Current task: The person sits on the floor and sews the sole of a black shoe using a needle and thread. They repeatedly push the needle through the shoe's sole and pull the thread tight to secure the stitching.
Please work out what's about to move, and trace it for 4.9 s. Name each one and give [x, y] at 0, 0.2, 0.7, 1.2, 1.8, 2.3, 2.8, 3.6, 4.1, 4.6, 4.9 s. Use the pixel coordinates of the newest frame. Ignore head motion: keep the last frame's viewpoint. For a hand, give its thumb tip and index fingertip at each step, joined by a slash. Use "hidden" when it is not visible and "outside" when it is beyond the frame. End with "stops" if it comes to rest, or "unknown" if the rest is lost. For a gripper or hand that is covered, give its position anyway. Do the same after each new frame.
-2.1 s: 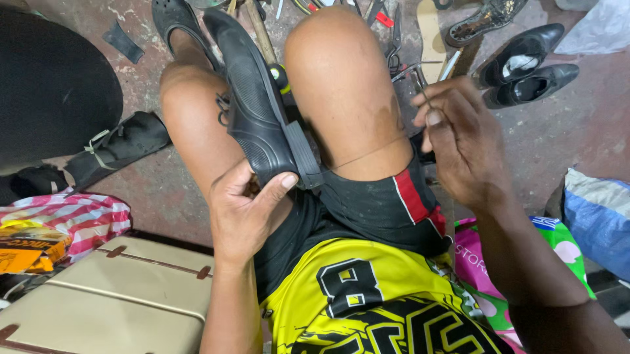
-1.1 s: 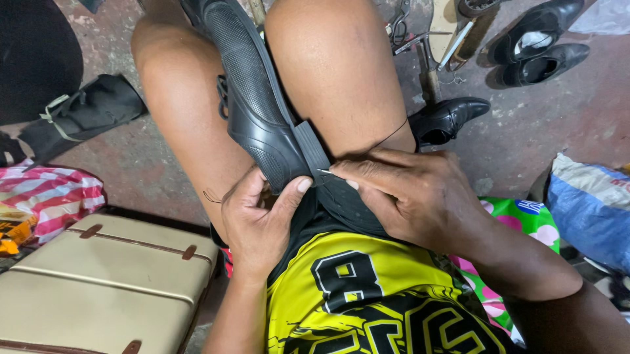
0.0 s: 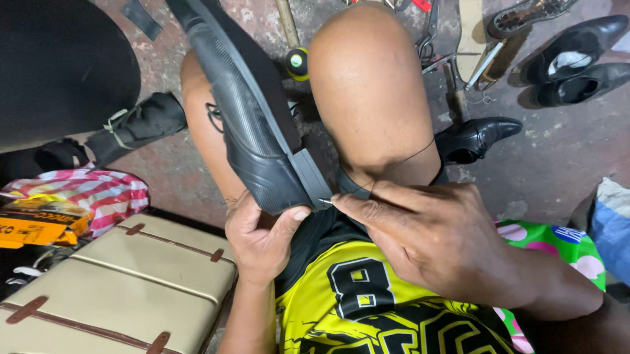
black lace-up dress shoe: [248, 108] [246, 106] [249, 104] [256, 106] [248, 105] [261, 110] [261, 113] [251, 120] [295, 106] [317, 91] [317, 91]
wooden-handled stitching awl: [340, 206] [345, 202] [347, 195] [347, 183] [334, 178] [386, 174] [379, 177] [363, 181] hidden hidden hidden
black sewing thread: [399, 162] [399, 162] [399, 162] [399, 162] [399, 162] [399, 162] [231, 171] hidden hidden [326, 180] hidden
left hand: [309, 207]/[292, 193] [313, 205]/[296, 195] [318, 197]/[301, 186] [322, 191]/[304, 179] [318, 183]/[301, 174] [295, 191]/[296, 181] [296, 192]/[299, 182] [301, 198]/[305, 184] [276, 290]/[258, 272] [270, 246]/[252, 233] [308, 245]/[292, 229]
right hand: [375, 229]/[347, 196] [379, 227]/[350, 195] [376, 221]/[353, 187] [370, 217]/[346, 178] [360, 205]/[338, 173] [372, 178]/[358, 172] [362, 185]/[363, 178] [341, 192]/[369, 185] [417, 172]/[422, 164] [438, 158]/[442, 154] [434, 160]/[439, 156]

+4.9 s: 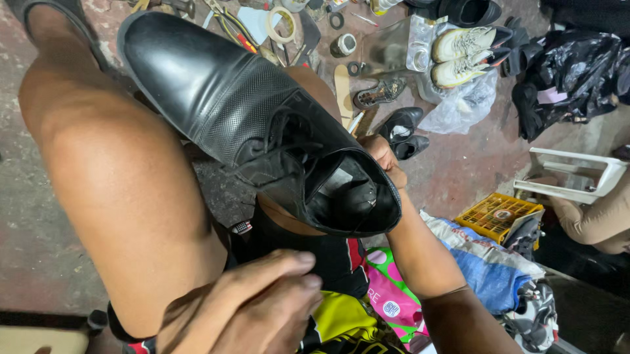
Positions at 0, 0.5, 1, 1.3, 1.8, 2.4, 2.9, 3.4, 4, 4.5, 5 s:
black lace-up dress shoe: [264, 126] [242, 121] [265, 136] [260, 139] [248, 147] [249, 150] [245, 145] [280, 153] stops
wooden-handled stitching awl: hidden [343, 186] [341, 199] [324, 207] [314, 210] [318, 212] [333, 193] [352, 214] [345, 238] [308, 246] [325, 235]
black sewing thread: hidden hidden hidden [354, 168] [344, 171] [348, 170] [317, 200] [318, 215] [307, 241] [294, 254] [322, 189]
left hand: [309, 270]/[297, 256] [284, 231]/[275, 224] [248, 219]/[252, 218] [254, 225]/[248, 233] [249, 231]/[234, 245] [249, 235]/[243, 241] [254, 226]/[244, 234] [308, 250]/[295, 241] [268, 261]/[251, 235] [312, 252]/[296, 195] [318, 251]/[275, 188]
right hand: [362, 189]/[360, 186] [321, 202]/[332, 199] [324, 207]/[326, 204] [323, 214]/[323, 208] [324, 224]/[321, 214] [316, 221]/[324, 204] [315, 214]/[352, 187] [327, 234]/[364, 212] [325, 249]/[324, 236] [309, 246]/[310, 231] [441, 135]/[431, 118]

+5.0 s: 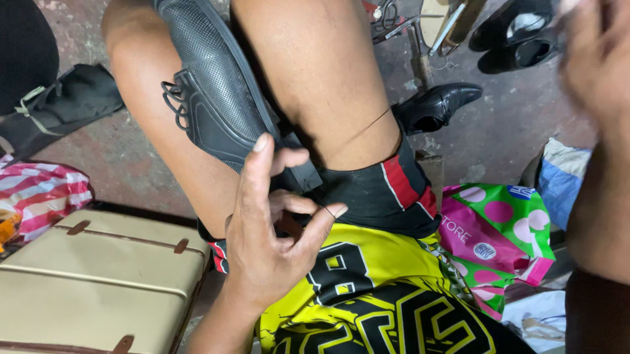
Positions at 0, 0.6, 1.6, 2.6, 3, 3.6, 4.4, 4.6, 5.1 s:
black lace-up dress shoe: [222, 90] [222, 90] [231, 101] [232, 99] [230, 97] [226, 96] [179, 65] [213, 82] [217, 106]
wooden-handled stitching awl: [338, 191] [365, 176] [354, 160] [382, 179] [351, 169] [367, 154] [308, 116] [338, 105] hidden
black sewing thread: [356, 136] [339, 175] [222, 192] [361, 133] [200, 181] [373, 105] [174, 176] [341, 74] [372, 112]
left hand: [335, 208]/[256, 141] [235, 191]/[226, 180] [175, 202]/[167, 200] [277, 188]/[250, 200] [268, 187]/[247, 208] [276, 185]/[267, 186] [282, 179]/[250, 191] [275, 182]/[249, 189] [264, 188]/[235, 200]
right hand: [549, 39]/[531, 12] [334, 224]/[327, 158] [310, 190]/[318, 139] [362, 220]/[354, 130] [336, 188]/[347, 167] [345, 160]/[354, 177] [274, 116]/[296, 134] [306, 115]/[313, 126] [324, 152]/[309, 146]

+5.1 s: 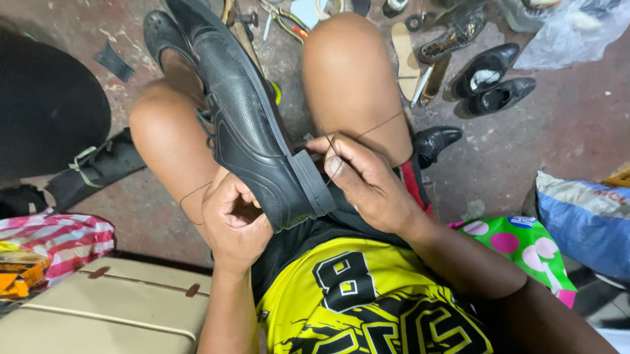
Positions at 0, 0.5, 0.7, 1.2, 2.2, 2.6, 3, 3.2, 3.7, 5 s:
black lace-up dress shoe: [251, 118] [279, 98] [301, 89] [284, 93] [280, 97] [281, 105] [282, 115] [279, 111] [274, 118] [289, 104]
black sewing thread: [366, 131] [423, 138] [444, 139] [424, 131] [428, 139] [411, 135] [426, 136] [426, 140] [430, 140] [431, 152]
left hand: [280, 195]/[255, 203] [326, 218]/[307, 208] [330, 255]/[301, 248] [346, 163]/[335, 154] [334, 166]/[332, 136] [282, 179]/[284, 158] [289, 199]/[279, 195] [325, 187]/[312, 172] [318, 174]/[315, 174] [326, 186]/[304, 182]
right hand: [328, 162]/[317, 161] [366, 151]/[334, 138] [384, 137]/[349, 127] [365, 135]/[338, 128] [364, 137]/[337, 137] [366, 141]/[337, 134] [361, 142]/[330, 140] [359, 143]/[332, 138] [356, 139]/[327, 141] [356, 140]/[326, 122]

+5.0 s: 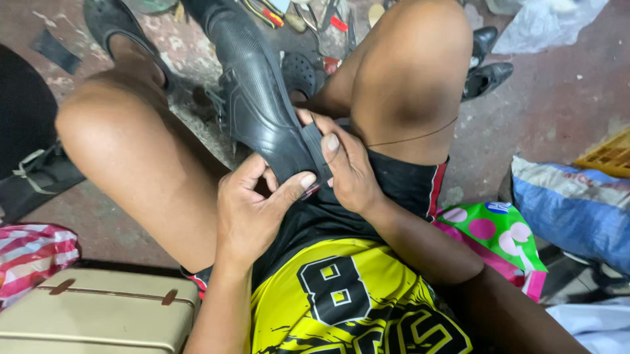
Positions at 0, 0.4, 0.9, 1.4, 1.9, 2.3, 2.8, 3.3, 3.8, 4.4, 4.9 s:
black lace-up dress shoe: [258, 93] [234, 101] [220, 101] [214, 109] [211, 107] [214, 105] [209, 109] [217, 111] [218, 117] [216, 122] [213, 119]
wooden-handled stitching awl: hidden hidden [367, 174] [312, 176] [306, 172] [299, 164] [293, 165] [306, 156] [305, 164] stops
black sewing thread: [413, 138] [379, 141] [332, 136] [332, 136] [332, 136] [332, 136] [332, 136] [332, 136] hidden hidden hidden
left hand: [306, 180]/[282, 178] [275, 183]/[269, 157] [274, 178]/[266, 164] [276, 184]/[263, 166] [278, 182]/[263, 163] [282, 181]/[266, 164] [259, 186]/[257, 176] [266, 186]/[258, 173] [259, 190]/[263, 171] [264, 187]/[265, 181] [263, 187]/[263, 171]
right hand: [334, 130]/[301, 111] [423, 134]/[405, 107] [365, 174]/[344, 159] [333, 184]/[307, 166] [335, 197]/[311, 163] [332, 202]/[304, 157] [323, 177]/[303, 163] [326, 165]/[310, 152] [329, 169]/[309, 155] [309, 166]/[317, 158] [296, 165]/[309, 155]

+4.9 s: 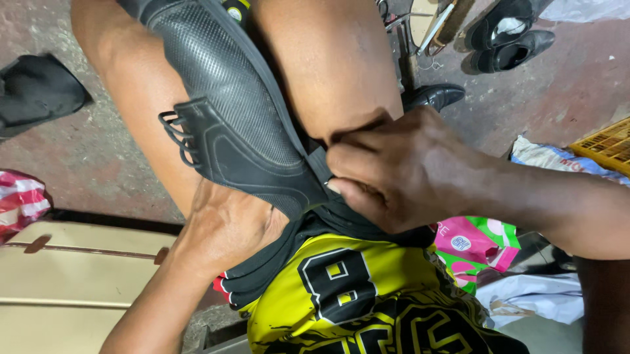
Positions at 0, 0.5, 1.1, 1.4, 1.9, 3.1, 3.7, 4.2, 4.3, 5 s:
black lace-up dress shoe: [234, 110] [252, 109] [261, 114] [251, 119] [250, 117] [232, 125] stops
wooden-handled stitching awl: [346, 185] [378, 158] [350, 177] [345, 178] [345, 177] [404, 167] [367, 222] [395, 204] [433, 178] [422, 207]
black sewing thread: hidden [256, 241] [354, 187] [345, 187] [395, 125] [344, 162] [370, 142] [384, 156] [368, 179] [366, 207]
left hand: [287, 195]/[289, 177] [235, 265]/[233, 259] [276, 189]/[272, 186] [280, 195]/[268, 208] [279, 195]/[266, 208] [298, 223]/[278, 219] [271, 216]/[259, 212] [236, 216]/[220, 185] [238, 209]/[225, 181] [335, 226]/[328, 174]
right hand: [338, 181]/[355, 172] [348, 173]/[367, 164] [357, 179]/[358, 175] [367, 182]/[361, 182] [358, 186]/[360, 178] [375, 185]/[424, 163] [333, 265]/[340, 186] [399, 200]/[402, 193] [428, 180]/[432, 169] [381, 222]/[380, 213]

